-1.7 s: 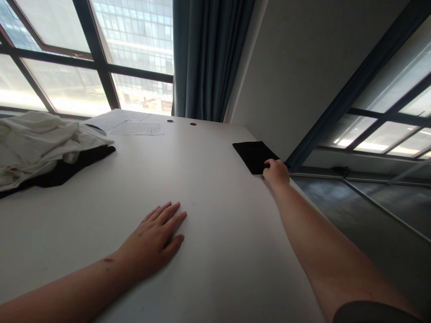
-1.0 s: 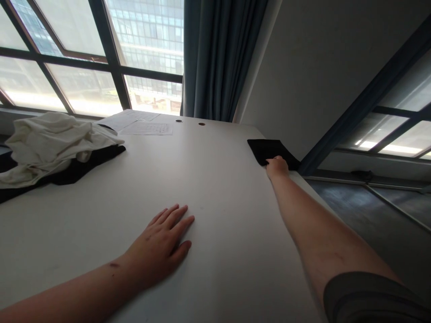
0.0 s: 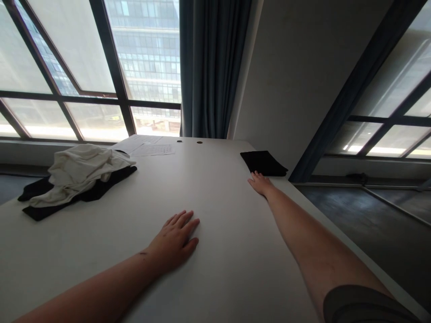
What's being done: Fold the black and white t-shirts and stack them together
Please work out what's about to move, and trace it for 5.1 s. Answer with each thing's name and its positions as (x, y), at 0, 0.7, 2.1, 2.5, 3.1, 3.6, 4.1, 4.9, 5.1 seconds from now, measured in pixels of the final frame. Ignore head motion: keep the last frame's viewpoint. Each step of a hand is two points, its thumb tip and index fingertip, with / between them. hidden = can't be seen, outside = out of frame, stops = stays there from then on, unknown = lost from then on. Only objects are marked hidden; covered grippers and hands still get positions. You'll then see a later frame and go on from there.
white t-shirt: (84, 171) (79, 170) (101, 169) (171, 181) (171, 185) (186, 198) (189, 197) (194, 204) (197, 206)
left hand: (194, 240)/(198, 221) (116, 186)/(109, 172) (142, 178)/(144, 167) (185, 214)/(198, 199) (188, 214)/(190, 207) (191, 246)/(198, 228) (184, 216)/(183, 215) (189, 248)/(187, 227) (198, 262)/(191, 253)
right hand: (248, 179)/(251, 173) (230, 217)/(227, 204) (229, 224)/(224, 209) (229, 224)/(224, 209) (228, 225)/(220, 213) (228, 234)/(220, 231) (229, 227)/(229, 230) (232, 233)/(223, 220) (240, 227)/(230, 221)

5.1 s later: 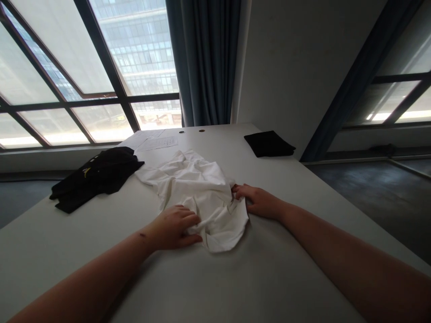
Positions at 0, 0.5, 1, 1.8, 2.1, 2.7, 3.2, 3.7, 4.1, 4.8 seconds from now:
white t-shirt: (198, 190) (208, 199) (205, 201) (205, 210) (206, 214) (206, 214) (203, 207) (195, 227) (221, 241) (232, 241)
left hand: (202, 238)/(196, 231) (193, 215)/(197, 213) (184, 205)/(183, 197) (184, 237)/(180, 241) (208, 278)/(206, 273) (176, 202)/(177, 188) (170, 198)/(169, 187) (159, 250)/(148, 259) (200, 199)/(201, 198) (230, 219)/(232, 221)
right hand: (242, 207)/(233, 202) (263, 193)/(254, 195) (227, 218)/(218, 210) (239, 214)/(230, 203) (255, 190)/(250, 183) (222, 225)/(222, 209) (234, 205)/(229, 199) (252, 186)/(250, 181) (260, 182)/(253, 182) (255, 185)/(242, 179)

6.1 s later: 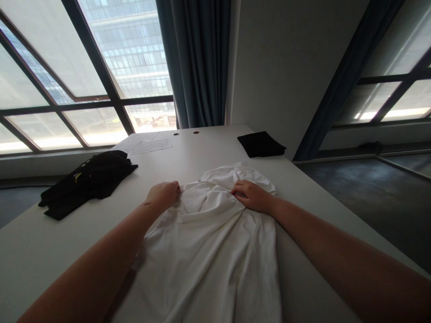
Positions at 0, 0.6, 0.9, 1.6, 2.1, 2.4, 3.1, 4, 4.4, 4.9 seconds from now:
white t-shirt: (210, 242) (209, 239) (210, 237) (209, 233) (207, 230) (206, 230) stops
left hand: (178, 190)/(177, 191) (188, 183)/(184, 176) (175, 182)/(169, 183) (182, 191)/(179, 183) (149, 181)/(150, 173) (127, 179)/(126, 176) (124, 179)/(120, 172) (151, 184)/(145, 178) (150, 184)/(145, 178) (156, 185)/(155, 177)
right hand: (235, 196)/(231, 197) (236, 195)/(228, 188) (238, 187)/(238, 182) (260, 175)/(258, 171) (288, 167)/(281, 163) (287, 172)/(285, 168) (269, 176)/(275, 170) (278, 176)/(274, 172) (292, 173)/(283, 171) (266, 176)/(271, 169)

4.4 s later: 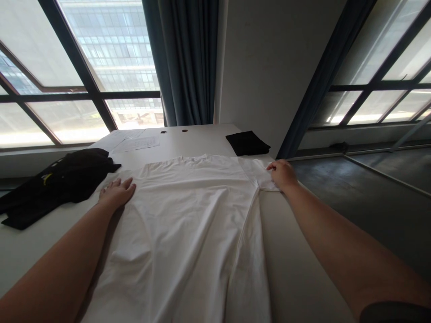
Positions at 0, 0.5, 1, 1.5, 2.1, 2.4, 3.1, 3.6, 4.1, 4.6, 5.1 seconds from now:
white t-shirt: (191, 228) (192, 228) (194, 226) (191, 233) (197, 242) (200, 246) (204, 246) (199, 237) (203, 217) (205, 211) (204, 208)
left hand: (135, 184)/(129, 178) (141, 185)/(140, 177) (143, 182)/(139, 175) (134, 192)/(135, 186) (132, 248)/(141, 223) (139, 275)/(151, 244) outside/(155, 296) outside/(156, 297) (183, 174)/(179, 168) (179, 163)/(175, 159) (179, 163)/(175, 159)
right hand: (275, 170)/(268, 168) (252, 173)/(257, 167) (254, 166)/(260, 162) (249, 175)/(246, 176) (275, 247)/(291, 252) (300, 317)/(310, 318) (256, 266)/(241, 244) (227, 245)/(218, 221) (216, 167)/(218, 161) (222, 158)/(227, 156) (222, 158)/(225, 157)

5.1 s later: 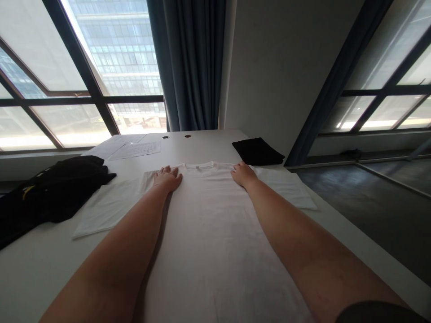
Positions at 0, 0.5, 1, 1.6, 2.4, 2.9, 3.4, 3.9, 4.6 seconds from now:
left hand: (180, 174)/(176, 169) (174, 174)/(169, 170) (174, 174)/(168, 169) (182, 176)/(180, 170) (179, 175)/(171, 169) (179, 174)/(169, 170) (176, 174)/(167, 169) (171, 173)/(165, 168) (182, 175)/(177, 170)

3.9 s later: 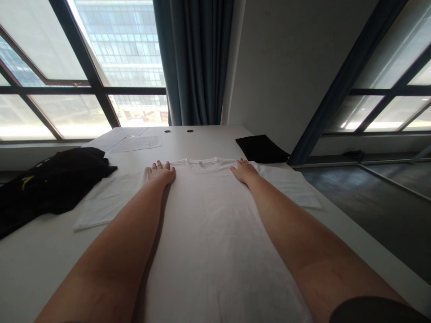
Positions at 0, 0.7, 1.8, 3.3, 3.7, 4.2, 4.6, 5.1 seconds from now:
left hand: (173, 167)/(166, 162) (184, 170)/(179, 164) (192, 171)/(183, 164) (178, 168)/(171, 163) (177, 168)/(169, 163) (173, 168)/(164, 163) (181, 167)/(174, 162) (182, 170)/(180, 163)

